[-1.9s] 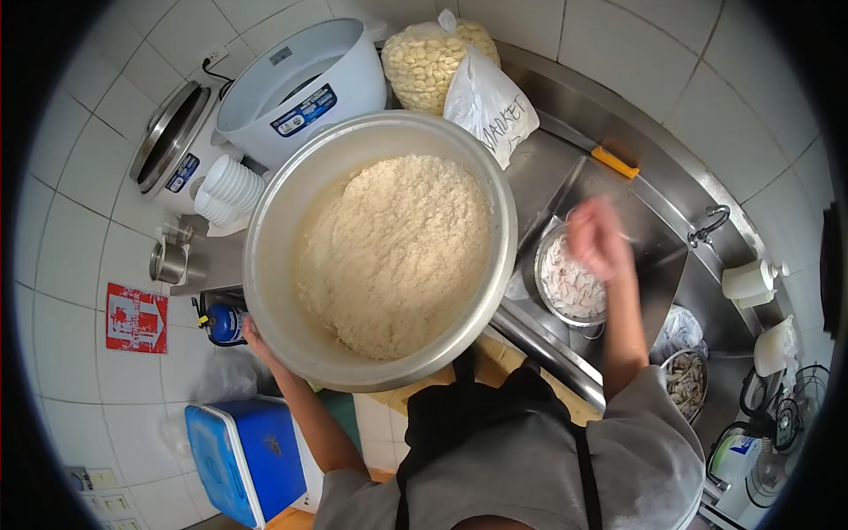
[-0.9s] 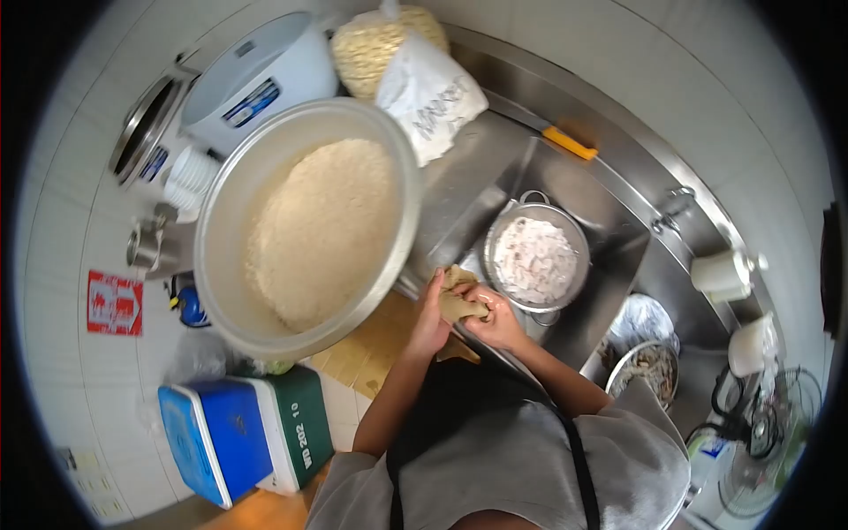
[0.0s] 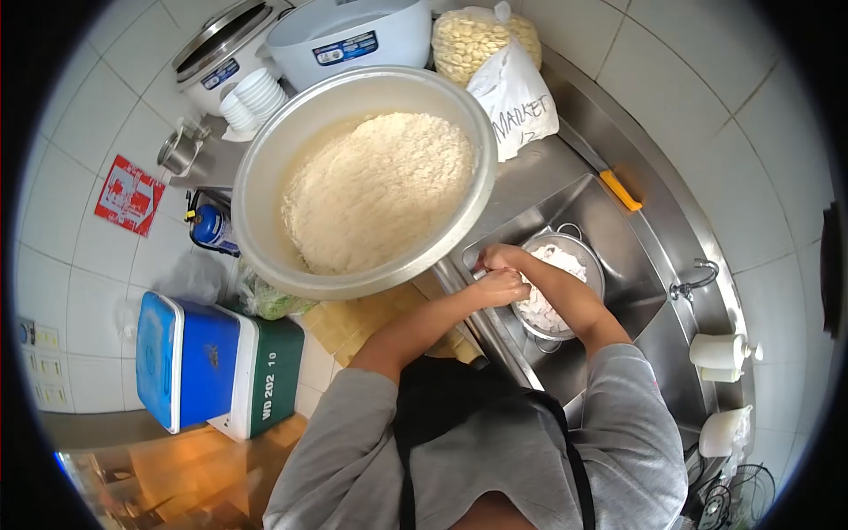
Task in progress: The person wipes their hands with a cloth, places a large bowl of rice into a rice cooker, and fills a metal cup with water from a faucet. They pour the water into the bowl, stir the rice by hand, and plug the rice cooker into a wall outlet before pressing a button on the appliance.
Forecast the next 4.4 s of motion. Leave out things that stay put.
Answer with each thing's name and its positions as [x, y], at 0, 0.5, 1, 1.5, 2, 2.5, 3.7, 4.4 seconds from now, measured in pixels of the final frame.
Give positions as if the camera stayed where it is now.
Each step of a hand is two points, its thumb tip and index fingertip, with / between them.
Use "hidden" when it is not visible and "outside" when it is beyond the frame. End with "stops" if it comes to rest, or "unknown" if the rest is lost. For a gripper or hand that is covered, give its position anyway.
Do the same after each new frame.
tan cloth: [482, 274] [479, 270] [526, 308] [576, 528] outside outside [426, 315] [486, 205]
left hand: [518, 290]/[515, 289] [522, 289]/[522, 287] [519, 289]/[525, 280] [590, 498]/[606, 500] outside outside [342, 318]/[393, 314] [291, 270]/[304, 261]
right hand: [484, 267]/[480, 267] [486, 257]/[491, 251] [549, 293]/[545, 290] outside outside outside [478, 302]/[461, 280] [468, 203]/[457, 191]

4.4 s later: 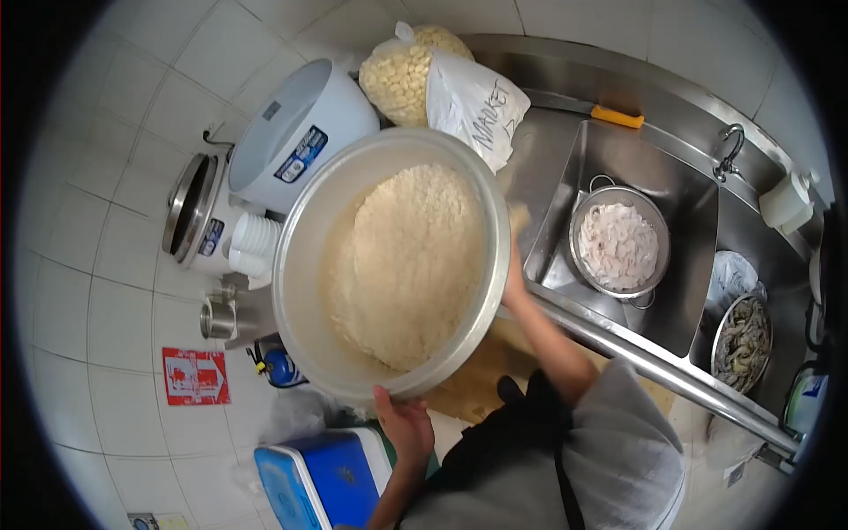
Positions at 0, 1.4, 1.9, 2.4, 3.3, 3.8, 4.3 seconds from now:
large metal pot of rice: [391, 265] [393, 251] [395, 247] [390, 249] [424, 245] [440, 235] [450, 236]
tan cloth: [517, 219] [353, 401] [420, 405] [392, 388] [346, 341] [326, 319] [468, 388]
left hand: [376, 386]/[384, 371] [387, 376]/[375, 375] [413, 415]/[411, 394] [412, 385]/[391, 380] [384, 339]/[402, 321] [316, 306]/[322, 288] [408, 351]/[435, 335]
right hand: [499, 228]/[482, 222] [475, 242]/[469, 233] [475, 260]/[468, 250] [472, 258]/[467, 248] [510, 249]/[506, 247] [535, 191]/[535, 196] [535, 198]/[536, 199]

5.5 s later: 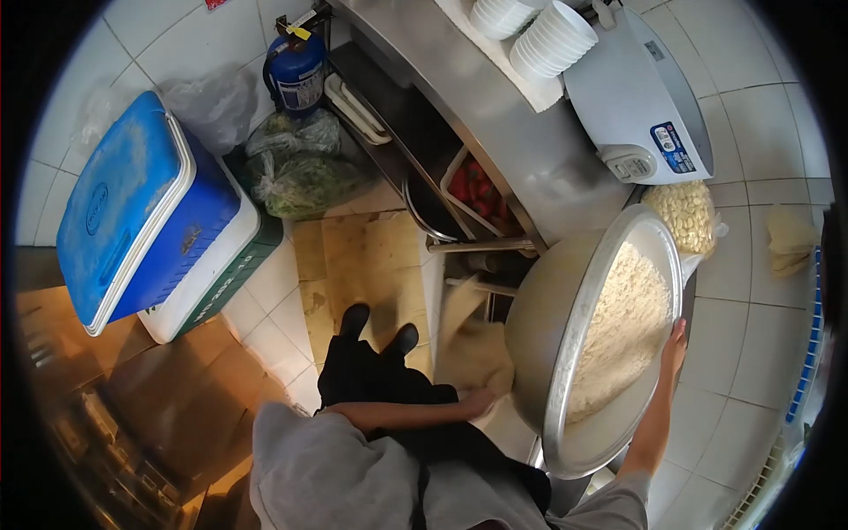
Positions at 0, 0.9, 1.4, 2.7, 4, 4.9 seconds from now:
large metal pot of rice: [599, 341] [603, 310] [597, 284] [548, 311] [600, 345] [624, 372]
tan cloth: [493, 379] [552, 183] [528, 382] hidden hidden hidden
left hand: [498, 373]/[505, 355] [586, 206]/[592, 209] [516, 364]/[534, 361] unknown
right hand: [682, 319]/[678, 321] [651, 167]/[644, 168] [611, 124]/[602, 137] [444, 338]/[494, 235] [557, 477]/[563, 463] [548, 476]/[556, 465]

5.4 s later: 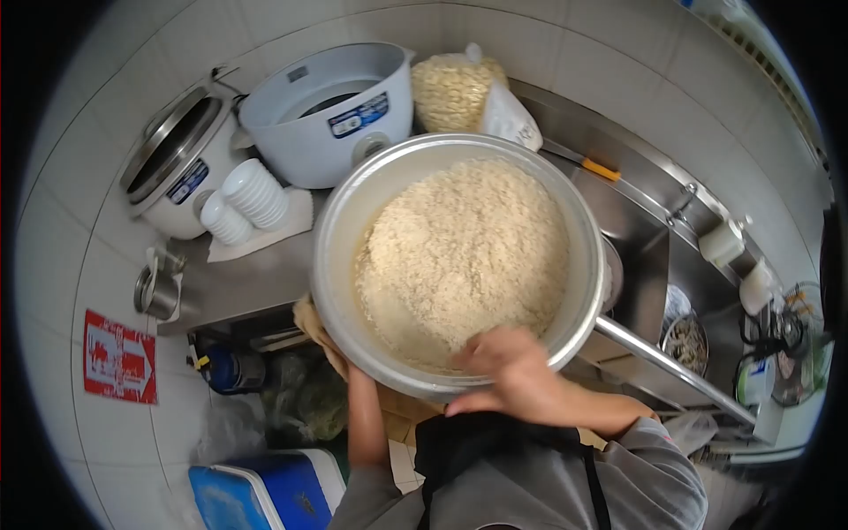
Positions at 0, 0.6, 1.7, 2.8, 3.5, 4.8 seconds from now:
large metal pot of rice: [458, 265] [450, 261] [286, 27] [309, 78] [316, 91] [315, 93]
right hand: [463, 405]/[477, 365] [582, 182]/[542, 186] outside [394, 27]/[388, 32] [391, 51]/[402, 40] [393, 53]/[403, 45]

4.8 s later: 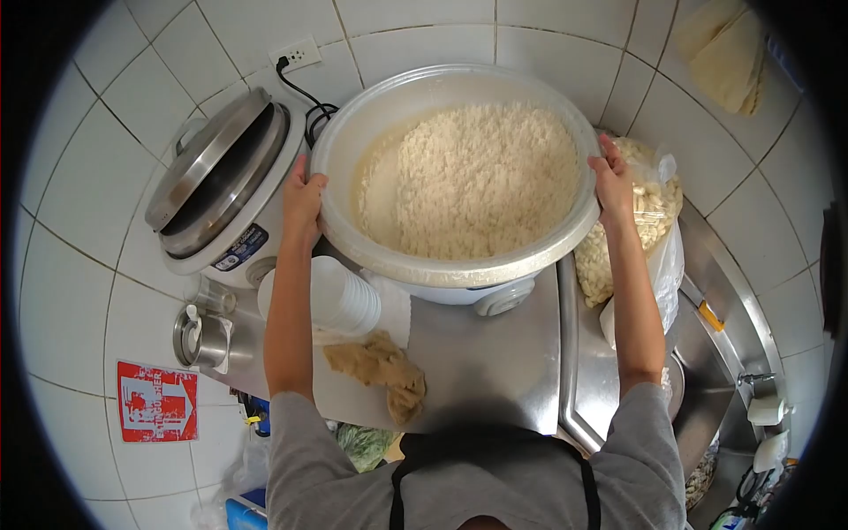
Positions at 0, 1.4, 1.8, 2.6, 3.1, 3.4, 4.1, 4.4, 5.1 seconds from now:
large metal pot of rice: [456, 176] [466, 158] stops
green plastic pitcher: hidden hidden hidden hidden hidden [725, 474] [743, 444] [734, 456] [720, 458]
left hand: [326, 174]/[302, 153] [280, 213]/[308, 200] [275, 261]/[273, 242] unknown

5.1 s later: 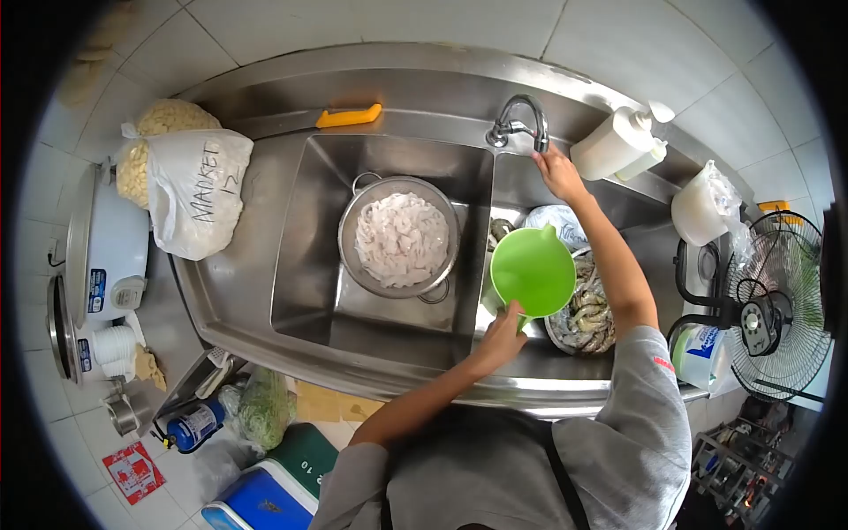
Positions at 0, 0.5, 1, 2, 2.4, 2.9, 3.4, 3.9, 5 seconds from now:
green plastic pitcher: [533, 272] [518, 268] [518, 244] [517, 252] [517, 252] [516, 245] [516, 277] [549, 303] [521, 245]
left hand: [523, 330]/[520, 307] [521, 312]/[511, 294] [532, 312]/[524, 281] [282, 430]/[274, 417] [308, 411]/[306, 392] [334, 383]/[334, 364] [376, 355]/[378, 335] [347, 365]/[350, 348] [290, 383]/[293, 367]
right hand: [537, 152]/[539, 133] [550, 268]/[552, 288] [529, 268]/[528, 280] [543, 205]/[538, 216] [581, 223]/[575, 242] [501, 281]/[505, 281] [519, 206]/[526, 218] [508, 236]/[524, 242] [510, 288]/[526, 277]

